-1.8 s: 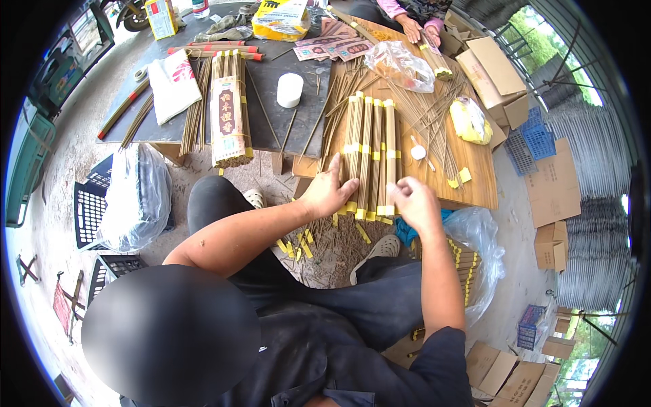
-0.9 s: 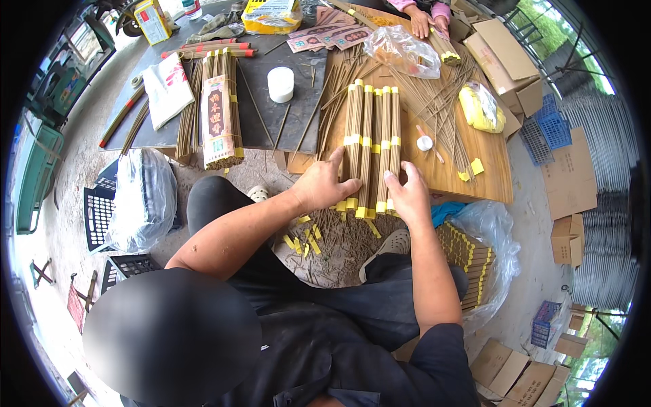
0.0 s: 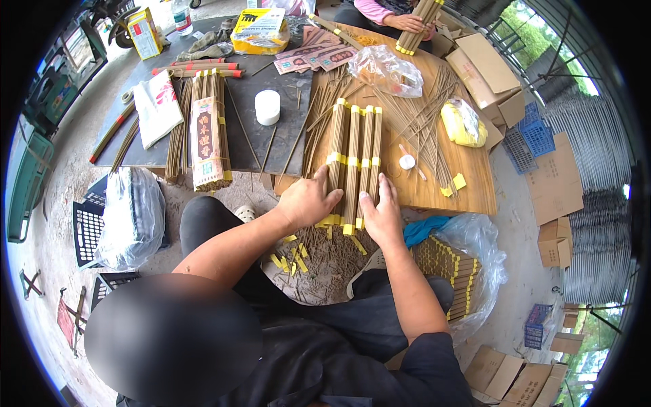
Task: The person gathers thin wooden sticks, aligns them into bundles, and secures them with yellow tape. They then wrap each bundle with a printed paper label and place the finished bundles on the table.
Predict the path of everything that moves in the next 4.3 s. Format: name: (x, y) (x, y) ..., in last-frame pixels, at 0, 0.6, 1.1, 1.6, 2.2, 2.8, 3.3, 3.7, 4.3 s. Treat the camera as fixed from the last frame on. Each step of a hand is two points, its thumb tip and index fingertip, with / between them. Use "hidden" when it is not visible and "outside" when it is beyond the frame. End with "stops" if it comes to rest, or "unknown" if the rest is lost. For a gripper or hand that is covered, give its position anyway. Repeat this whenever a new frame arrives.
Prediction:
bunch of yellow-taped stick bundles: (353, 165) (352, 165) (352, 163) (353, 160) (352, 143) (404, 104) (411, 114) (412, 112) (415, 104)
left hand: (338, 194)/(318, 162) (334, 192)/(317, 166) (336, 194)/(316, 173) (347, 189)/(340, 183) (357, 186)/(334, 146) (385, 165)/(372, 117) (394, 163)/(378, 105) (402, 150)/(388, 86) (396, 144)/(396, 89)
right hand: (363, 193)/(385, 174) (375, 184)/(387, 176) (376, 171)/(383, 170) (360, 161)/(378, 169) (359, 155)/(367, 143) (387, 141)/(413, 117) (401, 142)/(437, 109) (412, 129)/(448, 96) (423, 105)/(471, 74)

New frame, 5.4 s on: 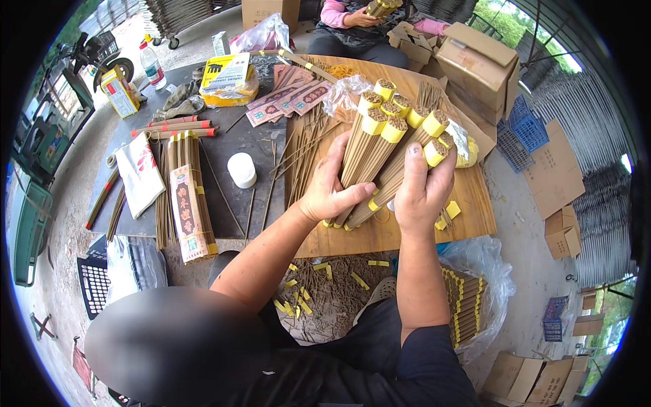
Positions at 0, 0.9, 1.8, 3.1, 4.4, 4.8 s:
bunch of yellow-taped stick bundles: (379, 153) (367, 146) (364, 144) (393, 162) (383, 164) (381, 157)
left hand: (373, 190)/(358, 131) (361, 180)/(350, 123) (367, 177)/(354, 123) (386, 189)/(370, 126) (389, 220)/(372, 136) (388, 198)/(374, 137)
right hand: (413, 147)/(423, 131) (387, 146)/(399, 127) (383, 144)/(403, 132) (386, 172)/(422, 123) (376, 179)/(406, 128) (376, 159)/(399, 124)

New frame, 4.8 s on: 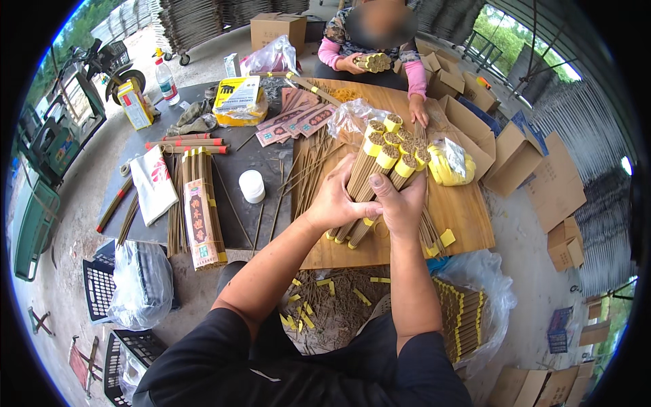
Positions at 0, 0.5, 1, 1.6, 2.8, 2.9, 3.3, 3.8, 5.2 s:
bunch of yellow-taped stick bundles: (378, 175) (380, 174) (379, 175) (366, 175) (345, 174) (342, 176) (335, 176) stops
single yellow-taped stick bundle: hidden hidden hidden hidden (356, 114) (363, 110) (386, 114) (485, 161) (443, 183)
left hand: (385, 212)/(373, 158) (384, 217)/(372, 158) (383, 227)/(366, 155) (371, 227)/(353, 153) (357, 217)/(342, 151) (354, 217)/(345, 158) (347, 211)/(341, 166) (344, 202)/(337, 166) (350, 202)/(341, 166)
right hand: (373, 177)/(394, 145) (375, 178)/(396, 146) (371, 183)/(398, 149) (361, 185)/(390, 147) (360, 83)/(354, 84) (370, 74)/(364, 74) (424, 62)/(415, 62) (547, 153)/(545, 151) (503, 169)/(505, 158)

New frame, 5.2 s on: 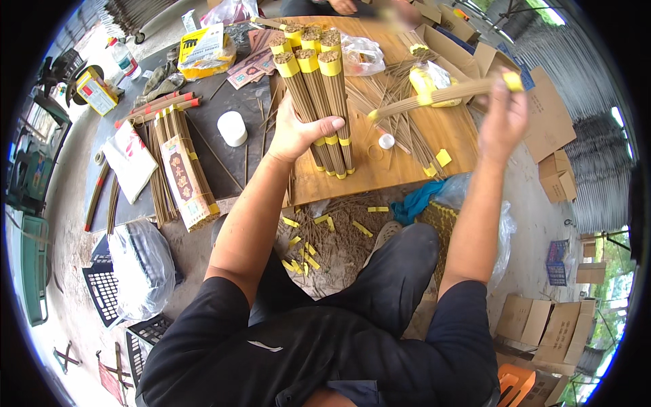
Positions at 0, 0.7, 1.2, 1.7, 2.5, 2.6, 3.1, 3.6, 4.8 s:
bunch of yellow-taped stick bundles: (317, 100) (382, 105) (373, 102) (367, 103) (368, 101) (370, 102) (367, 103) (365, 101) (373, 98)
left hand: (342, 122)/(326, 89) (392, 147)/(363, 75) (387, 146)/(353, 74) (385, 135)/(355, 74) (378, 121)/(362, 79) (381, 126)/(364, 76) (368, 110)/(355, 75) (360, 103)/(349, 72) (372, 139)/(345, 65)
right hand: (498, 83)/(499, 74) (428, 110)/(416, 60) (382, 108)/(384, 63) (404, 105)/(394, 65) (394, 99)/(394, 64) (407, 103)/(398, 64) (415, 101)/(393, 64) (414, 99)/(397, 63) (356, 94)/(408, 61)

